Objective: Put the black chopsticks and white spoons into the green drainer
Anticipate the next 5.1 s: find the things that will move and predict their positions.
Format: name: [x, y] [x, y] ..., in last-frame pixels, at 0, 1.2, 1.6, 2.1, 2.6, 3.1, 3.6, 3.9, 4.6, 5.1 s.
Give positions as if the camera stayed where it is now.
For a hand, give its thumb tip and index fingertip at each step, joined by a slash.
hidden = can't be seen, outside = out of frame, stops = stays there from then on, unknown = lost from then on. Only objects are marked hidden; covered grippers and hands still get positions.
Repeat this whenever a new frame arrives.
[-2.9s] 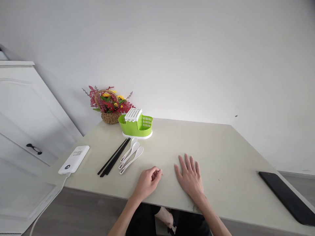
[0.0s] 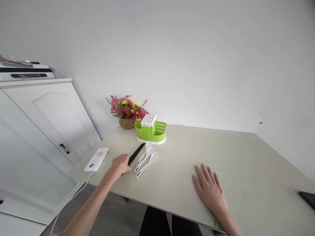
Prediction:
bunch of white spoons: [147, 159] [147, 159] [147, 159] [147, 159] [147, 159] [147, 159] [147, 159] [149, 156] [151, 155] [179, 156]
pair of black chopsticks: [134, 155] [136, 152] [172, 164] [173, 166] [172, 165] [171, 165] [168, 168] stops
pair of black chopsticks: [135, 155] [137, 152] [173, 164] [174, 166] [174, 166] [173, 166] [171, 169] stops
pair of black chopsticks: [136, 156] [138, 152] [175, 165] [177, 168] [177, 168] [175, 167] [177, 173] stops
left hand: [128, 168]/[128, 163] [134, 160]/[134, 160] [173, 172]/[168, 175] [166, 181]/[170, 169] [166, 188]/[173, 173] [165, 181]/[168, 170] [150, 164]/[142, 154] [150, 159]/[145, 154] [151, 158]/[148, 161] [177, 159]/[175, 164]

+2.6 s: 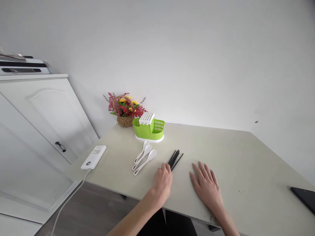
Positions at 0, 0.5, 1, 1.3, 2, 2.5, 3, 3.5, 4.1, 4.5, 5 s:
bunch of white spoons: [145, 157] [145, 157] [145, 157] [147, 154] [149, 153] [177, 154] [196, 164] [198, 167] [198, 168] [197, 168] [198, 173]
left hand: [163, 186]/[170, 171] [163, 179]/[166, 168] [147, 162]/[140, 152] [148, 157]/[142, 152] [149, 156]/[146, 159] [174, 157]/[172, 162] [196, 167]/[191, 170] [192, 172]/[194, 172] [191, 176]/[194, 171] [193, 174]/[195, 169] [200, 176]/[197, 165]

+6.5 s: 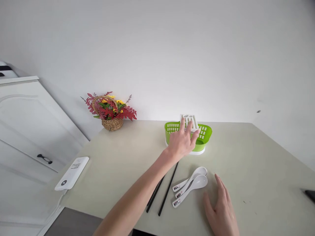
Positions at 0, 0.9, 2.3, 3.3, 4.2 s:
green drainer: [189, 137] [189, 140] [189, 142] [193, 146] [193, 146]
pair of black chopsticks: [156, 178] [156, 178] [151, 173] [145, 168] [143, 166]
left hand: [200, 131]/[193, 121] [147, 188]/[145, 190] [141, 185]/[140, 186] [133, 180]/[133, 181] [131, 187]/[136, 189]
right hand: [205, 192]/[216, 176] [207, 193]/[213, 178] [205, 160]/[202, 147] [219, 185]/[224, 168] [227, 207]/[230, 193]

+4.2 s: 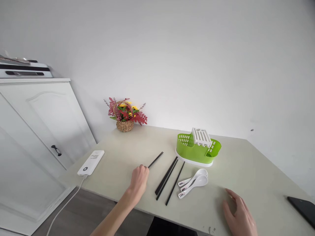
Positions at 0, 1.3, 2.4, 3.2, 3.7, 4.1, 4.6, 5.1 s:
pair of black chopsticks: [153, 163] [155, 164] [176, 132] [189, 133] stops
pair of black chopsticks: [166, 176] [166, 176] [166, 176] [166, 176] [166, 176] [166, 176] [166, 176] [163, 182]
left hand: [144, 177]/[147, 179] [154, 176]/[156, 177] [156, 178]/[158, 181] stops
right hand: [224, 200]/[227, 191] [151, 151]/[155, 158] [181, 118]/[187, 124] [190, 120]/[194, 125] [189, 115]/[190, 116] [177, 156]/[175, 156] [176, 170]/[172, 171] [173, 169]/[173, 172]

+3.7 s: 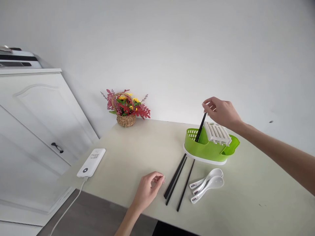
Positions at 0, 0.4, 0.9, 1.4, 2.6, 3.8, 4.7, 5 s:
pair of black chopsticks: [175, 176] [175, 176] [175, 176] [172, 184] [170, 182] [170, 175] [167, 170] [164, 170]
right hand: [204, 107]/[202, 107] [187, 155]/[184, 155] [185, 169]/[181, 171] [183, 169]/[182, 172] [182, 168]/[182, 171] [174, 166]/[176, 168] [167, 167]/[171, 165] [159, 169]/[165, 171]

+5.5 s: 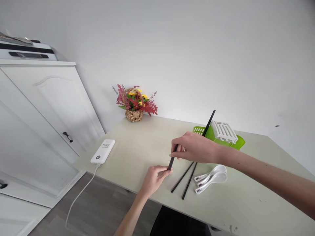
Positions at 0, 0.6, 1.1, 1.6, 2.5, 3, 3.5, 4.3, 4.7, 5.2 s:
pair of black chopsticks: [173, 158] [174, 158] [197, 122] [211, 119] [209, 123] stops
pair of black chopsticks: [187, 177] [187, 177] [187, 177] [187, 177] [187, 177] [187, 177] [184, 176] [179, 160] [174, 157] [171, 157]
left hand: [171, 170]/[175, 169] [172, 171]/[176, 170] [170, 169]/[171, 165] [170, 168]/[171, 169] [171, 166]/[172, 169] [172, 167]/[172, 169] [172, 167]/[173, 169] [173, 169]/[177, 170] stops
right hand: [172, 154]/[176, 157] [172, 150]/[181, 155] [215, 110]/[215, 117] [217, 106]/[222, 112] [214, 110]/[214, 109] [204, 155]/[198, 157] [197, 161]/[194, 164] [181, 157]/[184, 159] [170, 156]/[176, 159] [168, 151]/[172, 154]

